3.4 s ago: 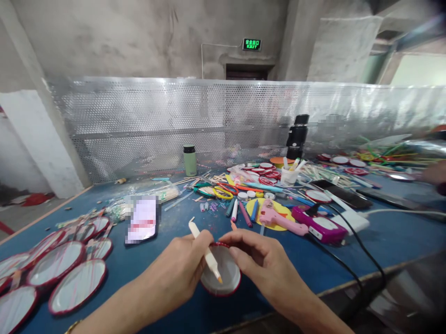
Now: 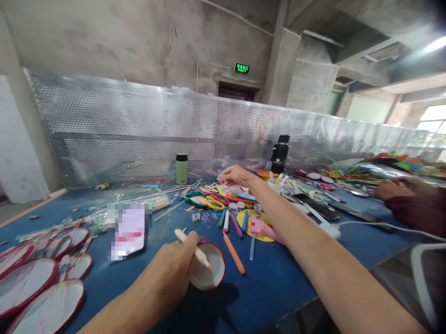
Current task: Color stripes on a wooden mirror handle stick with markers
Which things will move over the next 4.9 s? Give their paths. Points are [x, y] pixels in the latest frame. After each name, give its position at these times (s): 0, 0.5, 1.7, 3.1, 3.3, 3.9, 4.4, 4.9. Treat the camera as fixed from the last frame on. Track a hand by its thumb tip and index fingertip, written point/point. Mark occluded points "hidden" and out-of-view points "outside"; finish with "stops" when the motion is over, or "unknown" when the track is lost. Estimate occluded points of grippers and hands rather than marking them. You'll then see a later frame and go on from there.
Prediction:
cream marker with orange tip: [194, 250] [195, 253] [189, 244] hidden [170, 221] [174, 221] [173, 221] [169, 219]
small round red-rimmed mirror: [207, 266] [207, 272] [202, 260] hidden [188, 235] [191, 233] [186, 230] [180, 230]
right hand: [218, 181]/[218, 181] [208, 202]/[211, 202] [205, 206]/[207, 202] [204, 234]/[202, 227] [202, 238]/[200, 229] [202, 238]/[197, 232] [201, 243]/[195, 241] [220, 228]/[219, 235]

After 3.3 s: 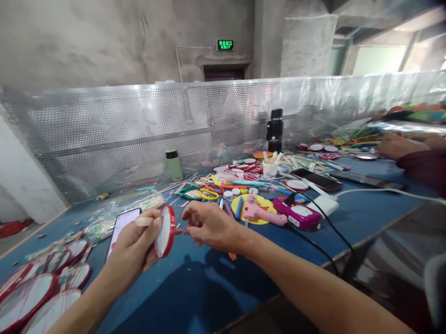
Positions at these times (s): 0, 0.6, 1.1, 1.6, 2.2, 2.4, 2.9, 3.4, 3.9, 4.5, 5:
cream marker with orange tip: [144, 222] [147, 221] [145, 221] [142, 219] [140, 218] [158, 220] [171, 228] [170, 229] [164, 226] [160, 222] [160, 222]
small round red-rimmed mirror: [165, 232] [167, 230] [161, 228] [144, 230] [164, 220] [174, 222] [184, 237] [183, 237] [178, 232] [175, 229] [175, 228]
left hand: [165, 216]/[167, 232] [168, 217]/[162, 243] [168, 220]/[164, 240] [159, 218]/[162, 235] [157, 211]/[160, 223] [159, 216]/[163, 223] [170, 231]/[175, 233] [169, 230]/[174, 234] [164, 226]/[169, 230] [160, 223]/[165, 224] [160, 223]/[165, 225]
right hand: [187, 231]/[183, 223] [187, 232]/[180, 227] [185, 236]/[177, 236] [196, 221]/[195, 228] [201, 229]/[183, 229] [192, 209]/[184, 200] [176, 241]/[173, 222] [174, 243]/[169, 229] [167, 241]/[175, 237] [167, 234]/[175, 237] [168, 232]/[173, 235]

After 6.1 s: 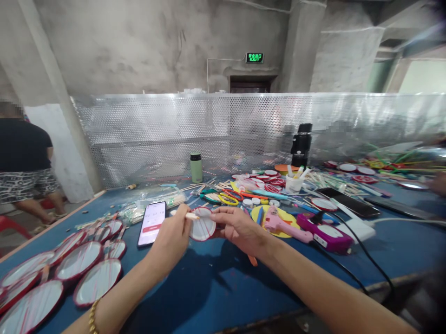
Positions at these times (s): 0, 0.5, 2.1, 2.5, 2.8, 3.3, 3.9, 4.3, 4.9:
cream marker with orange tip: [188, 215] [188, 215] [175, 281] [183, 269] [198, 239] [191, 220] [187, 215] [179, 208] [190, 217]
small round red-rimmed mirror: [202, 225] [202, 223] [222, 290] [228, 284] [217, 241] [207, 228] [202, 222] [194, 213] [204, 224]
left hand: [188, 215]/[192, 219] [188, 216]/[193, 218] [200, 272]/[190, 294] [196, 263]/[198, 291] [195, 237]/[209, 231] [192, 223]/[196, 228] [188, 212]/[188, 225] [181, 207]/[181, 219] [191, 214]/[193, 223]
right hand: [209, 216]/[208, 218] [213, 208]/[216, 212] [244, 285]/[261, 300] [245, 277]/[244, 289] [244, 230]/[235, 234] [216, 231]/[210, 235] [220, 238]/[214, 242] [237, 204]/[234, 210] [222, 212]/[225, 208]

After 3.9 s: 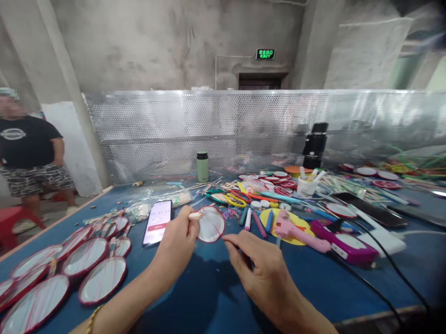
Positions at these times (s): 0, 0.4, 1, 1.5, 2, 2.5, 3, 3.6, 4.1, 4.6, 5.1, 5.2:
cream marker with orange tip: [194, 216] [186, 208] [197, 218] [197, 219] [182, 206] [183, 207] [185, 208] [206, 236] [198, 230] [184, 207] [199, 222] [199, 222]
small round red-rimmed mirror: [210, 225] [201, 215] [212, 226] [212, 227] [199, 210] [201, 212] [198, 210] [194, 212] [183, 207] [202, 212] [215, 231] [216, 232]
left hand: [195, 213]/[195, 227] [188, 208]/[187, 220] [198, 215]/[200, 225] [200, 218]/[200, 227] [201, 202]/[194, 222] [202, 204]/[197, 219] [206, 209]/[194, 226] [206, 215]/[205, 220] [199, 210]/[200, 215] [196, 204]/[194, 215] [203, 223]/[205, 226] [204, 224]/[206, 228]
right hand: [230, 244]/[223, 247] [248, 207]/[244, 213] [230, 214]/[233, 209] [231, 206]/[237, 210] [215, 219]/[216, 220] [214, 226]/[213, 218] [212, 233]/[208, 224] [215, 233]/[210, 231] [235, 214]/[238, 227] [236, 218]/[223, 212] [218, 242]/[210, 214] [217, 244]/[208, 217]

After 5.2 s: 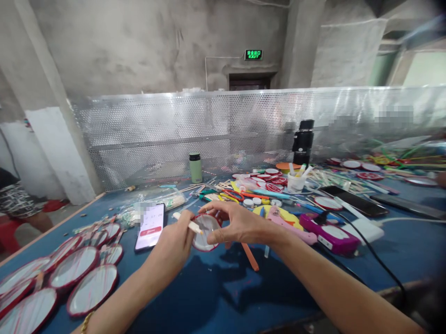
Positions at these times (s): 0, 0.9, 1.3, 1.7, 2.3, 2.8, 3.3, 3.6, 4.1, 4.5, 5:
cream marker with orange tip: [190, 224] [185, 220] [178, 213] [179, 212] [178, 212] [179, 212] [179, 213] [182, 215] [189, 222] stops
small round red-rimmed mirror: [206, 232] [201, 228] [191, 218] [190, 217] [190, 217] [188, 217] [190, 216] [195, 221] [204, 234] stops
left hand: [194, 225]/[196, 228] [188, 219]/[191, 223] [177, 211]/[182, 212] [176, 211]/[180, 212] [174, 212]/[179, 211] [173, 212]/[178, 213] [174, 212]/[179, 210] [179, 213]/[184, 216] [189, 223]/[193, 227] stops
right hand: [205, 243]/[198, 218] [199, 229]/[199, 228] [200, 218]/[195, 216] [201, 215]/[201, 218] [207, 224]/[200, 214] [206, 227]/[199, 211] [211, 221]/[204, 209] [212, 209]/[209, 204] [204, 211]/[201, 215] [203, 215]/[204, 218] [205, 214]/[207, 219]

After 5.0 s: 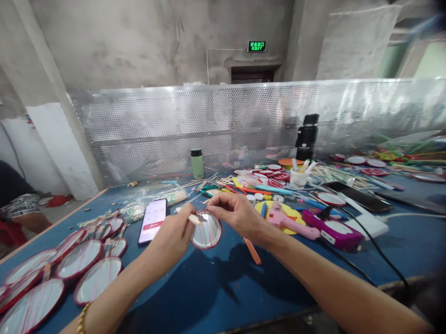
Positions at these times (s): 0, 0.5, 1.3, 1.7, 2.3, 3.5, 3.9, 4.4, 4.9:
cream marker with orange tip: [191, 217] [180, 206] [177, 203] [177, 202] [190, 215] [192, 217] [202, 231] [203, 234] [206, 238]
small round red-rimmed mirror: [206, 230] [195, 213] [190, 210] [190, 210] [202, 228] [212, 227] stops
left hand: [193, 217]/[196, 222] [183, 204]/[186, 209] [177, 202]/[180, 208] [177, 201]/[181, 206] [191, 214]/[194, 221] [194, 215]/[197, 221] [204, 231]/[208, 237] [203, 233]/[208, 240] [205, 235]/[212, 243]
right hand: [208, 209]/[210, 213] [208, 203]/[207, 211] [197, 219]/[207, 228] [196, 218]/[207, 227] [211, 218]/[216, 226] [216, 217]/[225, 219] [229, 183]/[236, 195] [244, 198]/[253, 207] [254, 183]/[257, 191]

